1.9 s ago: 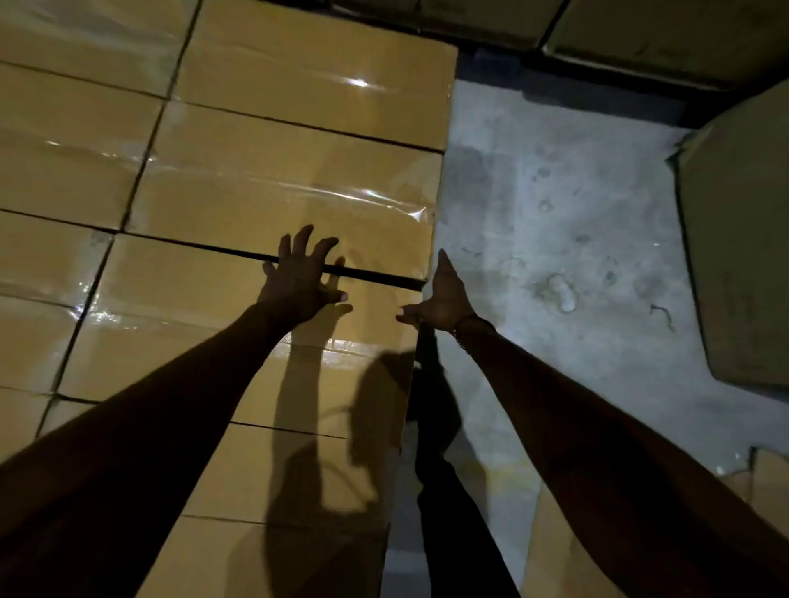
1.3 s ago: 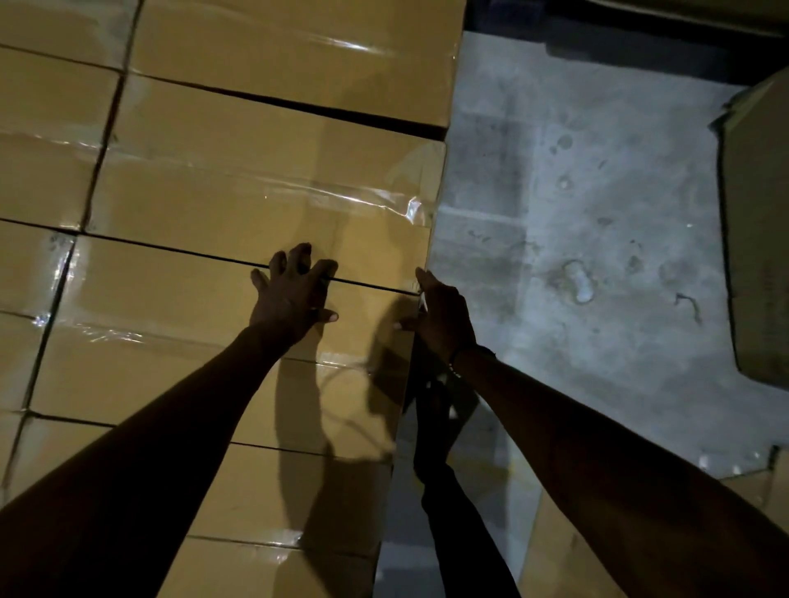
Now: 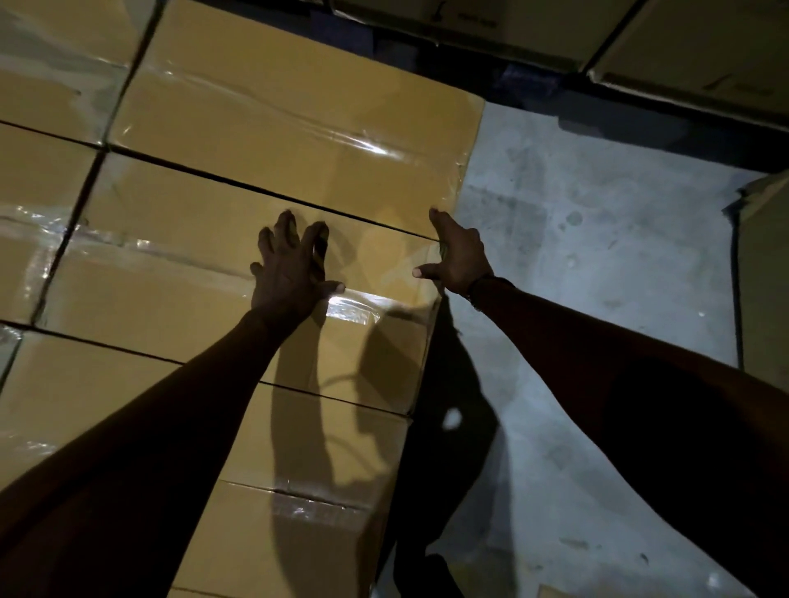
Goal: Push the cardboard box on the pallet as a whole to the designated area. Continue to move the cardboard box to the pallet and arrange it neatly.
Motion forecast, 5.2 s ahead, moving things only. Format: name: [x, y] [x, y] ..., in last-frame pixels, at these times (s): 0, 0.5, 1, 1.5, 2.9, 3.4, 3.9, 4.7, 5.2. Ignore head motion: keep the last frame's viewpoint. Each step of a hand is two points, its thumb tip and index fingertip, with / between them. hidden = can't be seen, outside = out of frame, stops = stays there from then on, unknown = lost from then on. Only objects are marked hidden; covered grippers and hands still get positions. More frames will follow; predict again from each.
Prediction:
taped brown cardboard box: [296, 121] [295, 120] [313, 138] stops
left hand: [340, 290]/[318, 226] [324, 289]/[293, 231] [265, 249]/[232, 195] [252, 200]/[225, 158] unknown
right hand: [411, 274]/[437, 211] [396, 246]/[429, 187] [313, 213]/[323, 153] [297, 194]/[292, 163] unknown

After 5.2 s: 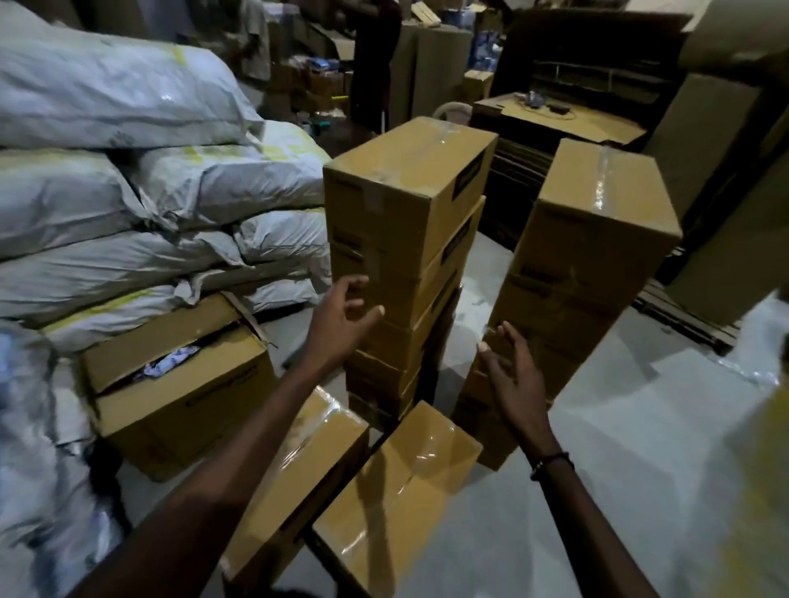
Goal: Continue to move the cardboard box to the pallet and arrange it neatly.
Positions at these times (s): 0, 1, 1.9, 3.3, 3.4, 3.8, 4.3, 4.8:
cardboard box with striped edge: [411, 185] [408, 167] [395, 178] outside outside hidden hidden hidden
left hand: [381, 306]/[369, 278] [397, 144]/[389, 140] [387, 176]/[383, 145] outside outside unknown
right hand: [484, 346]/[506, 320] [430, 158]/[461, 155] [395, 178]/[442, 165] outside outside unknown

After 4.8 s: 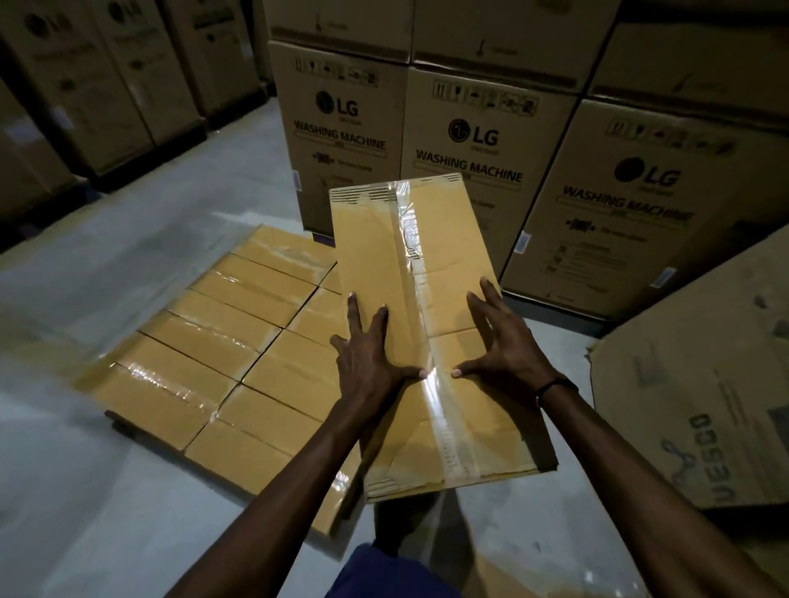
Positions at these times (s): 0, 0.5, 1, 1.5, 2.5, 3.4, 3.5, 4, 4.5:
cardboard box with striped edge: [428, 333] [431, 242] [435, 211] [408, 212] [382, 257] stops
left hand: [435, 372]/[383, 304] [439, 265]/[397, 227] [451, 218]/[407, 204] [427, 220]/[390, 215] [401, 276]/[377, 266] [417, 282]/[397, 278] [417, 283]/[396, 279] [414, 286]/[398, 281] [442, 252]/[431, 252]
right hand: [452, 372]/[473, 288] [454, 260]/[460, 207] [460, 215]/[445, 180] [431, 211]/[407, 188] [409, 260]/[386, 244] [428, 263]/[411, 251] [428, 263]/[411, 251] [429, 265]/[412, 253] [448, 226]/[433, 221]

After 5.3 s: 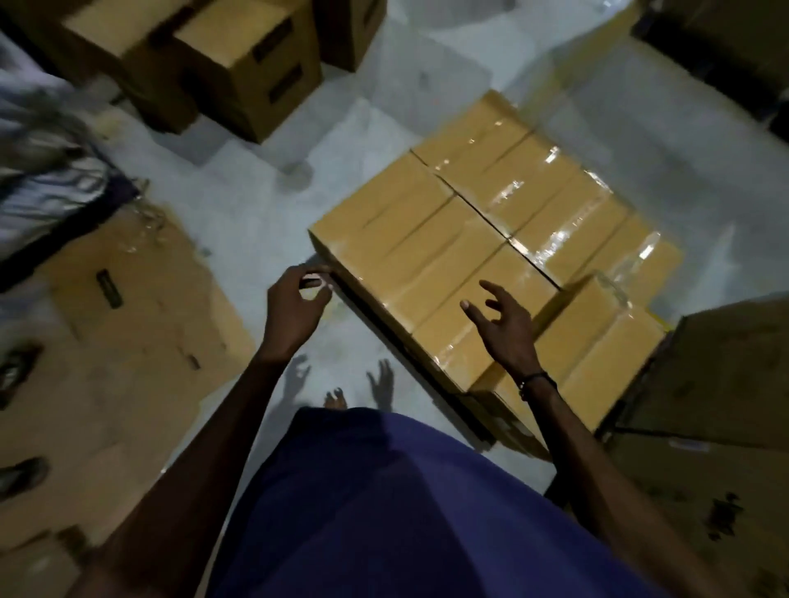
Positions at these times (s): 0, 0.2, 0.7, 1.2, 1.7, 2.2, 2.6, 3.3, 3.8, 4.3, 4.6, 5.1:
cardboard box with wrinkled tape: [247, 35] [247, 35] [247, 35] [247, 35] [247, 35] [247, 35] [247, 35] [253, 26] outside outside [205, 2] [254, 101]
left hand: [329, 288]/[326, 272] [249, 238]/[245, 223] [126, 76]/[120, 60] outside outside outside outside [221, 23]/outside outside outside outside [202, 59]/[282, 37]
right hand: [465, 303]/[480, 282] [375, 242]/[390, 220] [252, 68]/[265, 52] outside outside outside [220, 0]/outside [230, 29]/[266, 14] outside outside outside [179, 85]/[241, 104]

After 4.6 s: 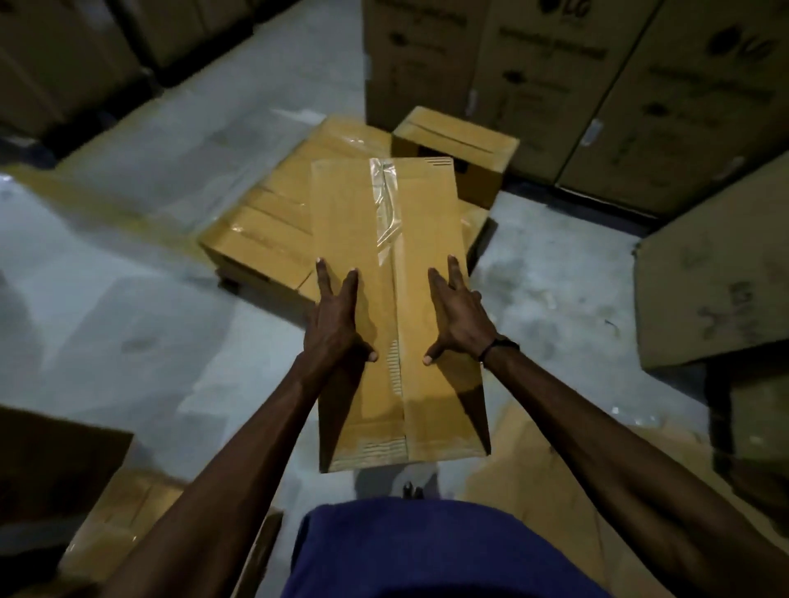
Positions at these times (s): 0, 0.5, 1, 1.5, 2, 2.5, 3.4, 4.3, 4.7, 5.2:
cardboard box with striped edge: [456, 148] [456, 148] [456, 148] [456, 148] [456, 148] [456, 148] [456, 148] [456, 148] [456, 148] [489, 121]
cardboard box with wrinkled tape: [394, 311] [499, 211] [526, 143] [519, 114] [474, 130] [442, 159] [425, 184] [427, 180] [435, 170] [432, 177]
left hand: [385, 363]/[355, 270] [495, 243]/[474, 167] [530, 160]/[505, 98] [544, 123]/[499, 81] [505, 132]/[454, 110] [468, 156]/[423, 147] [446, 188]/[409, 179] [452, 187]/[427, 183] [487, 184]/[457, 193] [482, 207]/[458, 196]
right hand: [418, 367]/[434, 267] [527, 250]/[543, 171] [555, 166]/[562, 104] [562, 118]/[540, 70] [518, 121]/[479, 88] [475, 153]/[441, 131] [445, 164]/[432, 146] [466, 163]/[455, 154] [503, 177]/[478, 163] [499, 179]/[479, 167]

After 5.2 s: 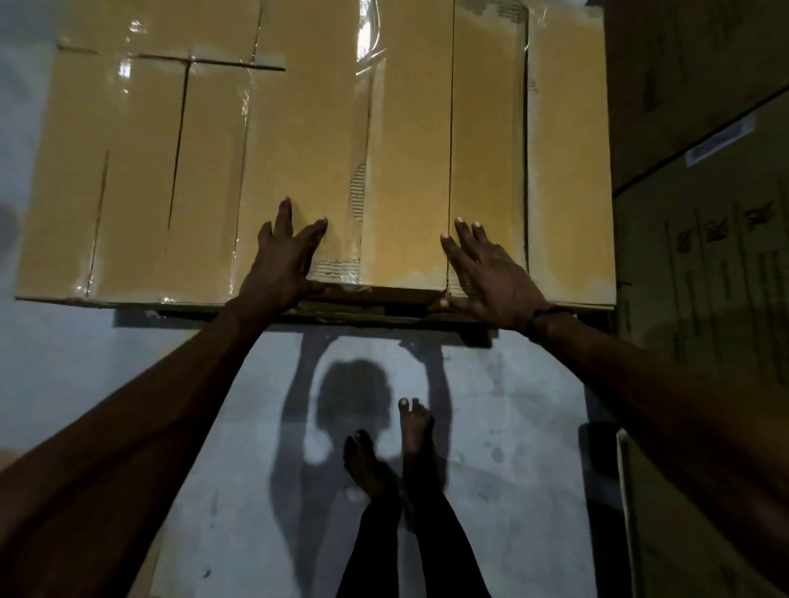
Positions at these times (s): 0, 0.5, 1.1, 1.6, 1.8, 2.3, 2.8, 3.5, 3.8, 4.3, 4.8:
left hand: [326, 291]/[320, 219] [318, 300]/[315, 232] [322, 311]/[316, 243] [338, 305]/[319, 232] [325, 280]/[298, 230] outside unknown
right hand: [440, 302]/[449, 233] [440, 304]/[445, 246] [441, 308]/[444, 254] [441, 315]/[445, 243] [451, 291]/[464, 214] [456, 172]/[443, 24] unknown

